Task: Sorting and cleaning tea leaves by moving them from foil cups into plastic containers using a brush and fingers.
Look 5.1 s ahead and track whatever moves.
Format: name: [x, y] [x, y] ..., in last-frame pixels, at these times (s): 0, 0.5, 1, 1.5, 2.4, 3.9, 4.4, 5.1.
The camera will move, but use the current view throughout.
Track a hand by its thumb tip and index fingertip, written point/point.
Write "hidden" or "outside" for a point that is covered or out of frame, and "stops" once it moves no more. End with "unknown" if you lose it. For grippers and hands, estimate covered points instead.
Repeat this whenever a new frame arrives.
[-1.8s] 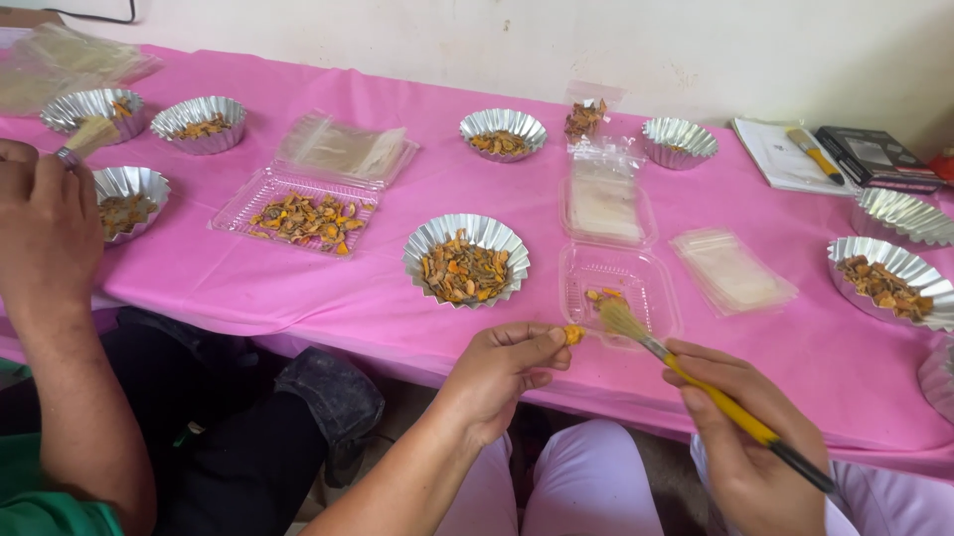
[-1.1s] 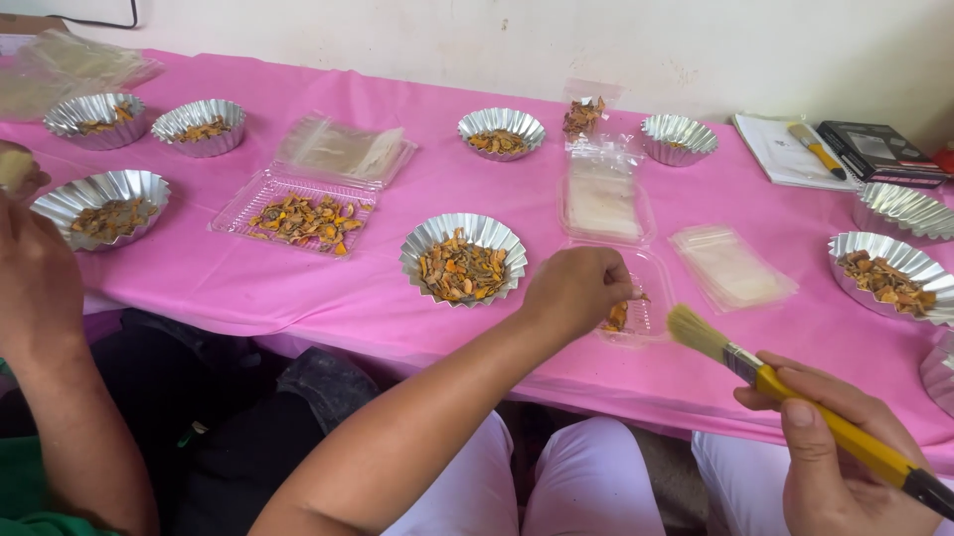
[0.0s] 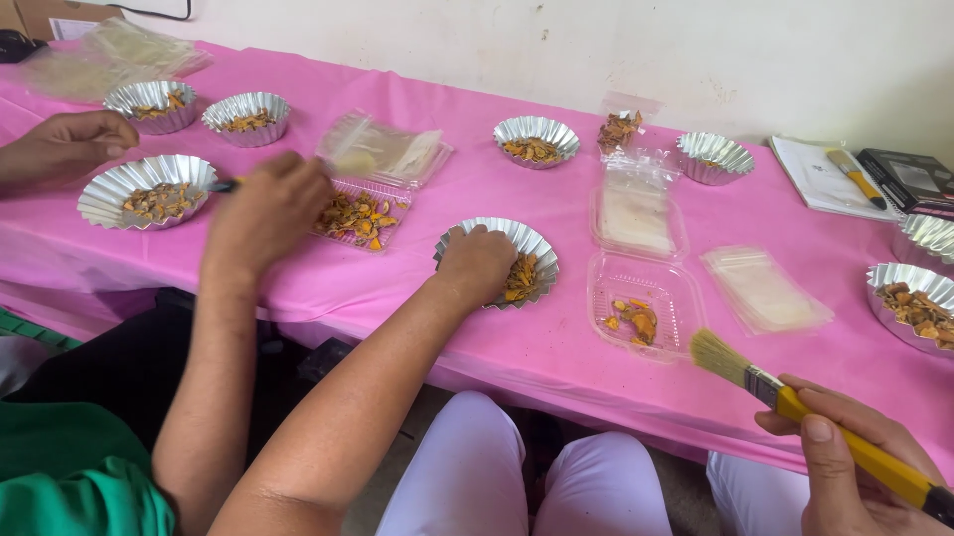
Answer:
yellow-handled paintbrush: [829, 427] [826, 428] [810, 426] [726, 384] [683, 369] [690, 394] [640, 411] [664, 423]
long dark brown tea piece: hidden hidden [503, 247] [558, 282] [576, 307] [574, 314] [561, 302] [567, 307]
left hand: [489, 269]/[497, 273] [501, 280]/[504, 285] [504, 257]/[517, 249] [553, 291]/[555, 281] [573, 321]/[576, 306] [572, 325]/[577, 312] [556, 313]/[563, 306] [561, 322]/[561, 314]
right hand: [815, 409]/[802, 388] [808, 404]/[792, 380] [790, 404]/[780, 384] [704, 370]/[701, 343] [651, 363]/[643, 345] [658, 382]/[657, 365] [624, 415]/[619, 385] [642, 420]/[637, 390]

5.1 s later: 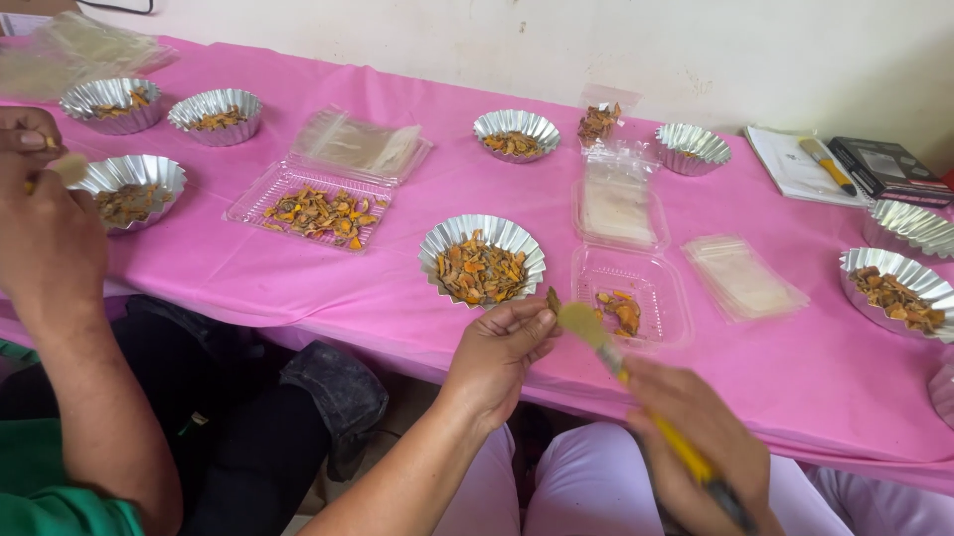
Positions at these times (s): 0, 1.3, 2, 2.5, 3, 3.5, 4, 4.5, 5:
yellow-handled paintbrush: [653, 417] [637, 388] [658, 371] [642, 434] [638, 424] [678, 397] [718, 400] [671, 394] [624, 395]
long dark brown tea piece: [553, 302] [589, 337] [592, 345] [578, 332] [570, 334] [562, 335] [564, 334] [561, 321] [597, 358]
left hand: [548, 318]/[547, 310] [576, 344]/[598, 344] [578, 352]/[585, 346] [565, 338]/[579, 338] [564, 340]/[570, 350] [557, 348]/[557, 356] [563, 343]/[559, 355] [560, 337]/[559, 352] [595, 363]/[606, 365]
right hand: [631, 414]/[625, 385] [612, 355]/[602, 349] [624, 354]/[612, 330] [626, 469]/[633, 423] [613, 428]/[619, 391] [650, 390]/[653, 372] [701, 386]/[700, 372] [658, 381]/[643, 375] [610, 371]/[597, 361]

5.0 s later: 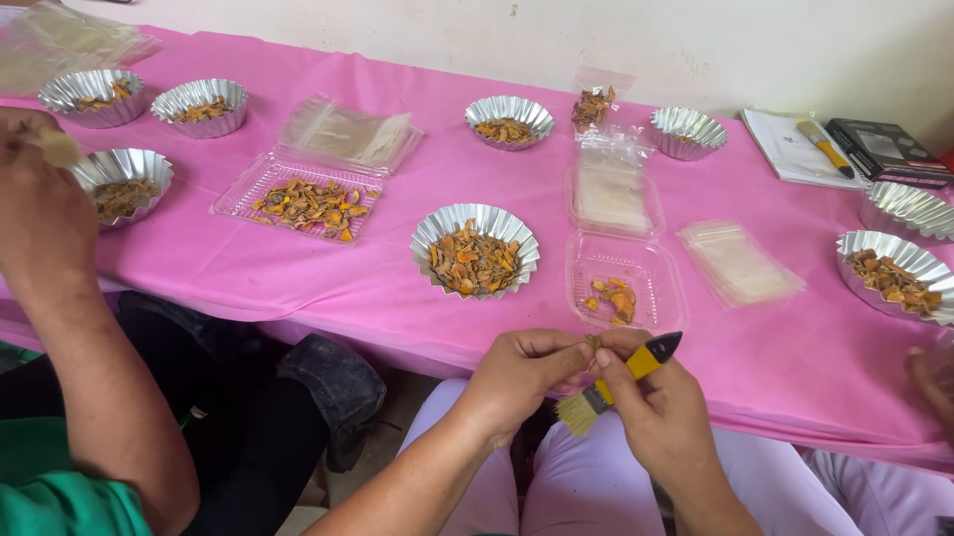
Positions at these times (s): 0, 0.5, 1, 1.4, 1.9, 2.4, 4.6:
yellow-handled paintbrush: [620, 381] [625, 376] [715, 371] [714, 372] [690, 379] [721, 381] hidden
long dark brown tea piece: [593, 344] [591, 354] [584, 342] [570, 322] [565, 309] [571, 314] [583, 317]
left hand: [591, 349]/[602, 351] [589, 347]/[592, 344] [582, 336]/[585, 338] [565, 317]/[569, 317] [557, 304]/[561, 301] [564, 312]/[570, 309] [574, 315]/[583, 312]
right hand: [605, 357]/[593, 347] [600, 354]/[592, 352] [714, 360]/[684, 345] [715, 360]/[695, 346] [675, 359]/[671, 365] [711, 374]/[698, 350] outside

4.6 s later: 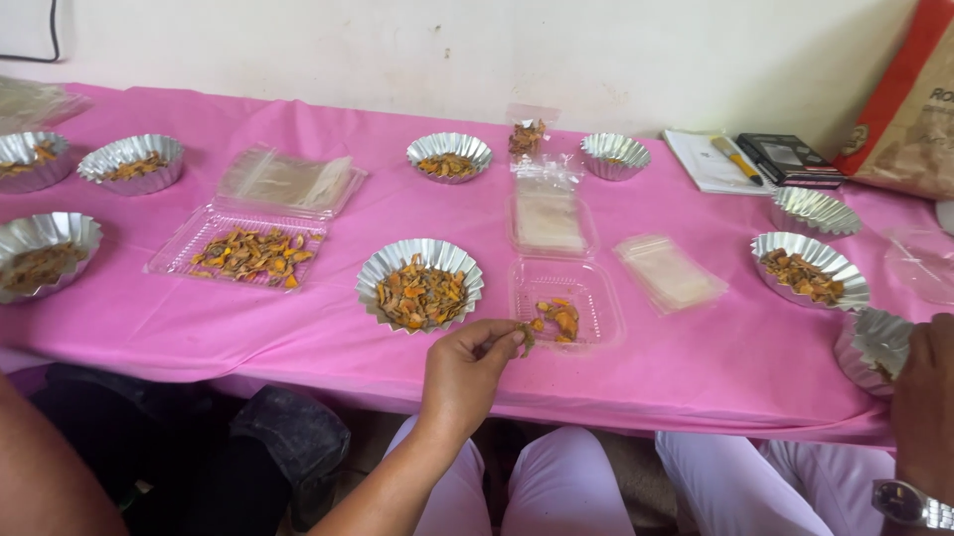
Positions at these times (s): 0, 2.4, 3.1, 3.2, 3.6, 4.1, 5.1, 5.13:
yellow-handled paintbrush: hidden [714, 405] [604, 340] [593, 346] [613, 353] [719, 350] [716, 378] [714, 378]
long dark brown tea piece: [526, 338] [500, 308] [505, 309] [502, 308] [512, 309] [549, 297] [535, 305] [535, 305]
left hand: [517, 338]/[526, 333] [499, 310]/[505, 305] [502, 308]/[509, 299] [506, 309]/[514, 298] [509, 307]/[517, 300] [541, 291]/[549, 302] [418, 288]/[431, 294] [418, 288]/[429, 292]
right hand: [924, 382]/[924, 361] [716, 387]/[663, 375] [591, 342]/[585, 331] [587, 341]/[575, 346] [597, 340]/[586, 344] [707, 325]/[693, 332] [707, 348]/[693, 355] [707, 348]/[692, 355]

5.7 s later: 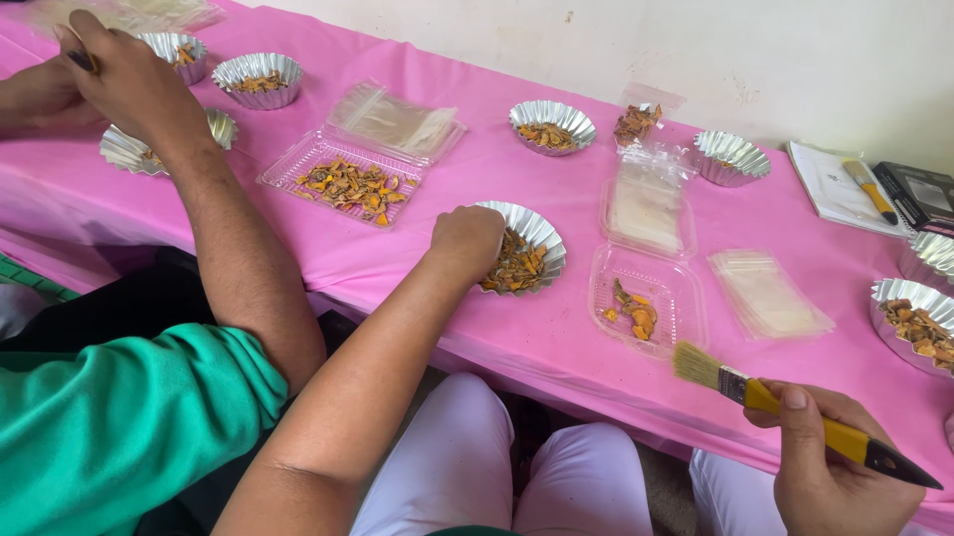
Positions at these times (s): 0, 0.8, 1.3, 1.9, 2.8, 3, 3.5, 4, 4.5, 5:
yellow-handled paintbrush: [796, 415] [793, 415] [793, 415] [791, 414] [777, 403] [705, 366] [680, 372] [665, 370] [705, 377] [677, 398]
flat bright orange tea piece: hidden hidden hidden hidden [535, 231] [568, 282] [587, 306] [592, 306] [599, 302] [632, 315]
left hand: [479, 240]/[490, 244] [483, 246]/[491, 256] [483, 249]/[493, 252] [490, 236]/[500, 241] [531, 223]/[535, 227] [564, 270]/[567, 275] [583, 295]/[589, 295] [585, 299]/[592, 300] [592, 296]/[598, 291] [621, 312]/[631, 301]
right hand: [795, 380]/[773, 387] [790, 382]/[768, 386] [790, 382]/[769, 386] [789, 380]/[765, 385] [774, 378]/[753, 373] [703, 358]/[693, 347] [660, 363]/[658, 355] [649, 372]/[648, 367] [688, 364]/[680, 356] [677, 348]/[651, 359]

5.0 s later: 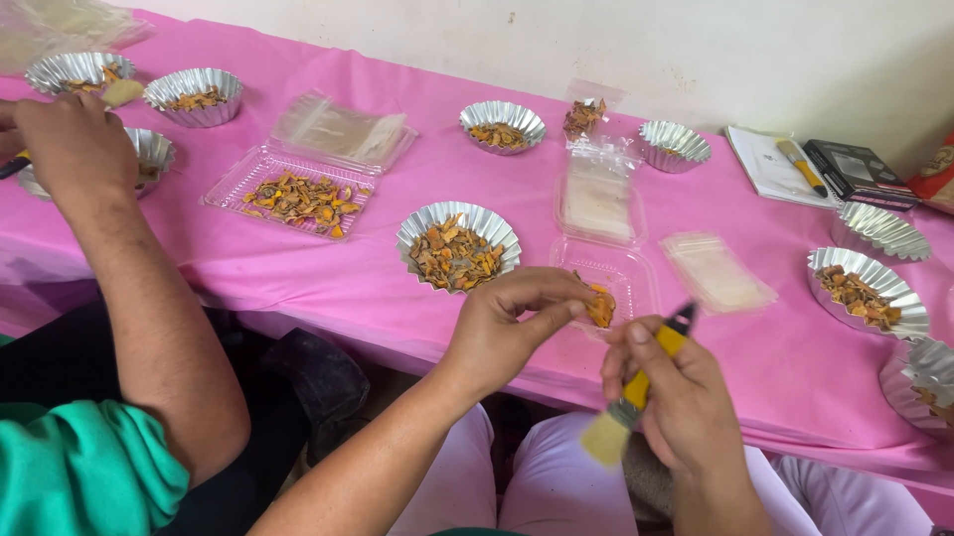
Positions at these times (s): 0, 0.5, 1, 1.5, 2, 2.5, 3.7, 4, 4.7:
yellow-handled paintbrush: [639, 384] [628, 391] [687, 411] [677, 390] [694, 404] [652, 404] [641, 412] [635, 414] [665, 426]
flat bright orange tea piece: [590, 308] [604, 337] [573, 322] [563, 328] [563, 324] hidden [557, 325] [555, 324] [559, 331]
left hand: [579, 306]/[588, 295] [585, 340]/[595, 321] [559, 326]/[563, 324] [547, 327]/[552, 336] [545, 326]/[552, 328] stops
right hand: [636, 336]/[612, 349] [613, 341]/[602, 341] [711, 388]/[659, 349] [663, 389]/[648, 386] [688, 410]/[665, 391] [656, 403]/[632, 397] [642, 399]/[625, 395] [635, 400]/[615, 404] [663, 405]/[638, 410]

